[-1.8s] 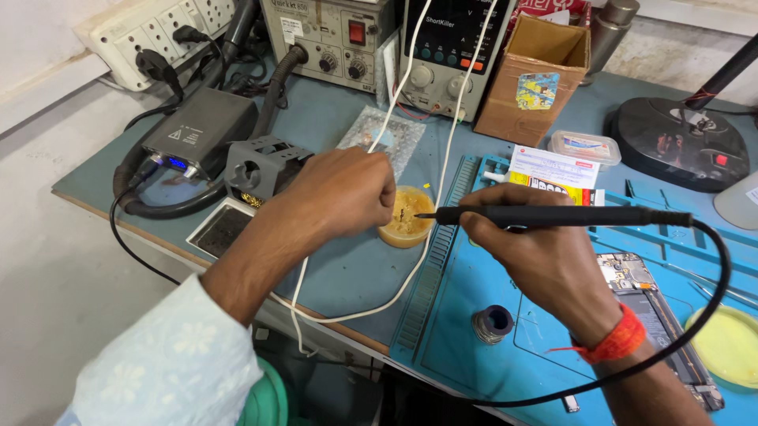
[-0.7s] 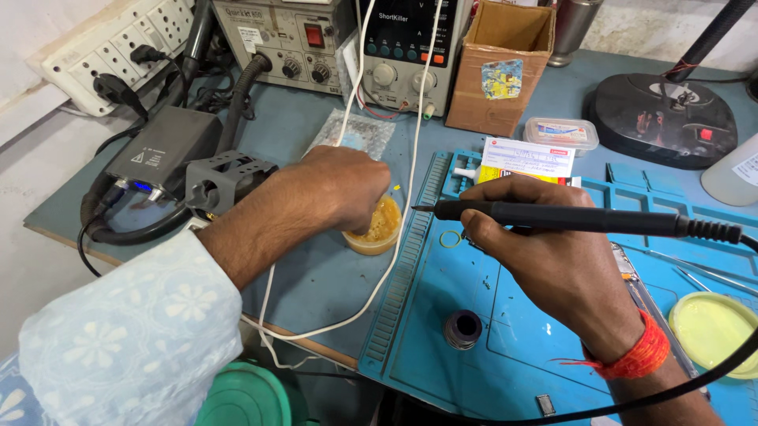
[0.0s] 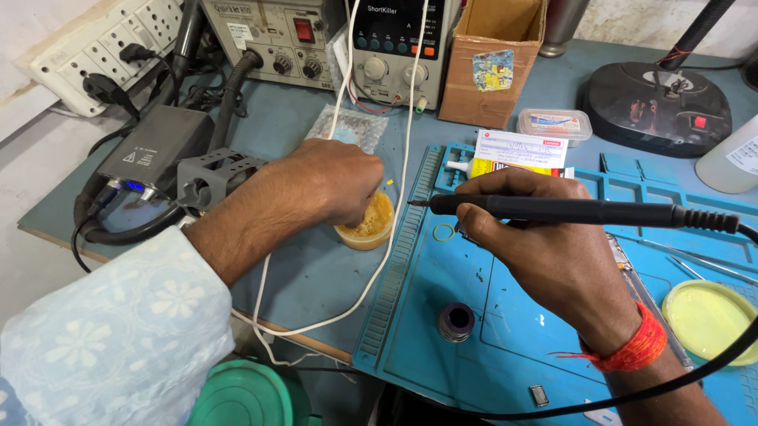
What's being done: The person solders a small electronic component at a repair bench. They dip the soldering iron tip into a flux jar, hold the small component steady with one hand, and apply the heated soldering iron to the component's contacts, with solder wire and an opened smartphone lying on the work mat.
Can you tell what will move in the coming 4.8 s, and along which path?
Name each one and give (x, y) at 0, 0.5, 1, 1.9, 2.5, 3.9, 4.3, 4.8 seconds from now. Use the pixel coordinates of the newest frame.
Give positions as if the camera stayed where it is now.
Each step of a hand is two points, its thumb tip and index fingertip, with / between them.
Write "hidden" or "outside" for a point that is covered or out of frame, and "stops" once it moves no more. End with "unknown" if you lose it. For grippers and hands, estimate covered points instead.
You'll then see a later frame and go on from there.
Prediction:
black soldering iron: (563, 211) (562, 212) (562, 215) (687, 345) outside outside outside outside
left hand: (342, 212)/(344, 202) (341, 216)/(343, 207) (343, 210)/(347, 200) (456, 316)/(449, 305) (488, 378)/(481, 361) outside outside outside
right hand: (464, 215)/(458, 199) (466, 220)/(461, 201) (464, 221)/(461, 202) (667, 351)/(671, 303) outside outside outside outside

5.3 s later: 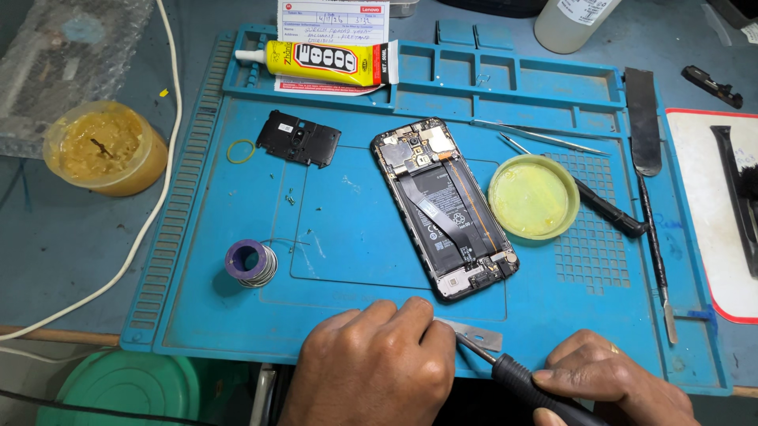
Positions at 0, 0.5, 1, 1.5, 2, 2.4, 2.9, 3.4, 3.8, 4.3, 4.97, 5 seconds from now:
left hand: (426, 351)/(410, 363) (422, 351)/(411, 362) (420, 351)/(409, 362) (415, 351)/(407, 362) (416, 351)/(408, 362) (410, 349)/(405, 361) (410, 344)/(403, 360) (409, 345)/(402, 361) (406, 348)/(400, 364) (404, 346)/(398, 359) stops
right hand: (531, 396)/(553, 376) (528, 397)/(548, 372) (531, 390)/(547, 367) (530, 392)/(546, 369) (525, 391)/(542, 370) (521, 391)/(540, 369) (522, 393)/(541, 371) (521, 394)/(539, 371) (522, 391)/(540, 370) (531, 381)/(544, 367) (523, 380)/(536, 364) (523, 380)/(537, 364)

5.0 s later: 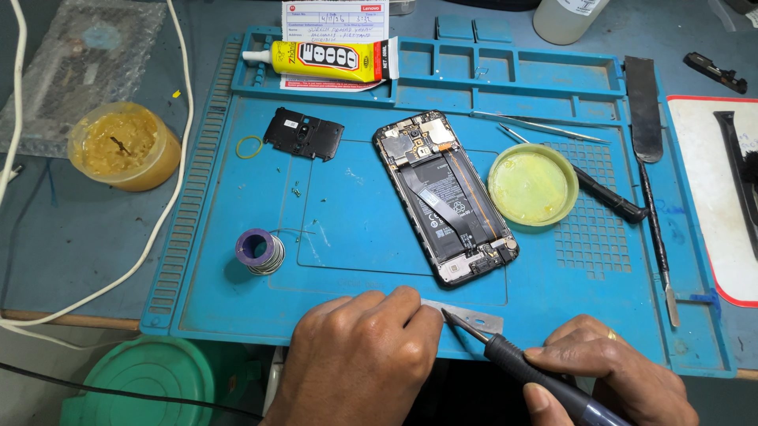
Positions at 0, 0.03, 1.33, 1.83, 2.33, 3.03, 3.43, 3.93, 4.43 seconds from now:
black soldering iron: (541, 377) (541, 377) (540, 380) (537, 382) (534, 382) (534, 384) (557, 379) (629, 355) (627, 352)
left hand: (407, 334)/(401, 349) (406, 334)/(402, 348) (406, 335)/(401, 347) (406, 333)/(401, 348) (402, 335)/(400, 348) (402, 333)/(399, 345) (426, 333)/(419, 327) (495, 421)/(477, 400) outside/(476, 423)
right hand: (528, 368)/(541, 352) (528, 368)/(542, 352) (527, 371)/(541, 355) (524, 376)/(537, 360) (513, 376)/(532, 357) (512, 381)/(529, 361) (551, 367)/(570, 343) (608, 374)/(548, 343) outside/(611, 403)

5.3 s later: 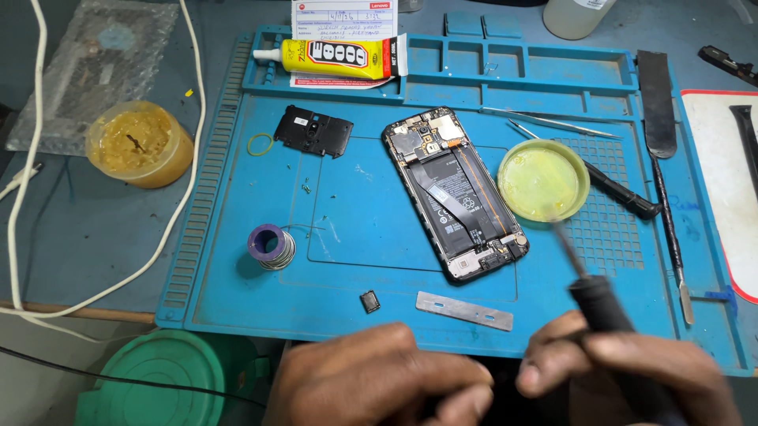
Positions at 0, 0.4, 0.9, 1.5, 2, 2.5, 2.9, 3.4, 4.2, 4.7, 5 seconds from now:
black soldering iron: (614, 334) (569, 343) (632, 336) (643, 339) (665, 320) (363, 309) (39, 233) (61, 181) (54, 233) (559, 244) (537, 266)
flat metal blade: (464, 311) (464, 311) (464, 311) (464, 311) (464, 311) (464, 311) (464, 311) (464, 311) (464, 311) (464, 311) (456, 290)
left hand: (475, 398)/(469, 386) (420, 295)/(417, 283) (451, 284)/(445, 273) (456, 284)/(448, 277) (426, 304)/(428, 292) outside outside outside outside (274, 321)/(264, 318) (390, 326)/(386, 320)
right hand: (637, 374)/(573, 304) (567, 340)/(563, 307) (604, 327)/(597, 299) (620, 340)/(607, 312) (671, 326)/(625, 296) (366, 324)/(339, 272) outside outside/(42, 204) (5, 261)/(24, 228) (501, 273)/(507, 256) (507, 313)/(498, 276)

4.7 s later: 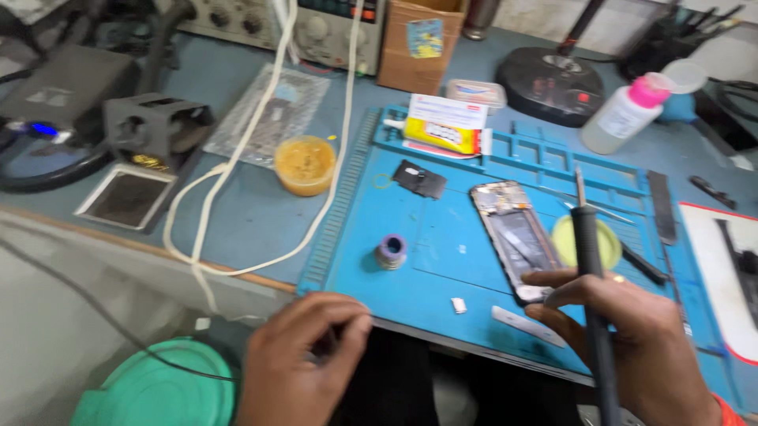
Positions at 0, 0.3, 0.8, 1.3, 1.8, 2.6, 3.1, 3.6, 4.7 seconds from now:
black soldering iron: (593, 296) (568, 319) (539, 297) (527, 292) (541, 289) (545, 287) (541, 290) (537, 288) (538, 283)
flat metal blade: (528, 327) (509, 321) (502, 317) (499, 314) (503, 315) (502, 309) stops
left hand: (361, 319)/(354, 314) (451, 343)/(449, 336) (471, 343)/(464, 338) (468, 342)/(463, 336) (473, 336)/(461, 338) (469, 338)/(456, 344) (470, 339)/(459, 343) (470, 338)/(461, 339) (471, 330)/(457, 340)
right hand: (543, 315)/(550, 301) (538, 359)/(534, 323) (524, 342)/(514, 317) (514, 340)/(503, 314) (504, 335)/(519, 314) (496, 326)/(519, 317) (493, 328)/(515, 318) (496, 326)/(517, 315) (499, 321)/(517, 309)

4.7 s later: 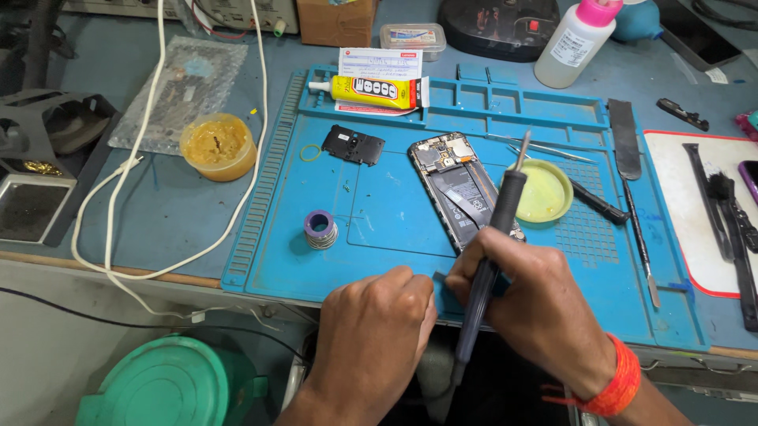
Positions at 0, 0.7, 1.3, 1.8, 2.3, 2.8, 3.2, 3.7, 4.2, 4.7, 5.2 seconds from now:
black soldering iron: (494, 239) (494, 249) (485, 248) (511, 234) (512, 239) (490, 237) (485, 235) (481, 240) (490, 241) (571, 264) (520, 312)
flat metal blade: (439, 277) (436, 283) (431, 281) (448, 264) (452, 270) (434, 272) (430, 271) (431, 277) (435, 284) (466, 297) (466, 297)
left hand: (429, 297)/(415, 308) (422, 284)/(407, 294) (418, 283)/(406, 295) (425, 285)/(414, 291) (406, 294)/(397, 301) (402, 286)/(393, 291) (405, 286)/(393, 293) (407, 285)/(394, 293) (365, 276)/(366, 261) (388, 294)/(383, 287) (396, 316)/(392, 300)
right hand: (458, 283)/(473, 269) (450, 296)/(472, 282) (440, 288)/(463, 279) (457, 274)/(482, 260) (460, 278)/(487, 268) (441, 278)/(466, 268) (438, 277)/(461, 267) (439, 282)/(459, 268) (444, 293)/(466, 275) (508, 298)/(528, 252) (507, 322)/(526, 287)

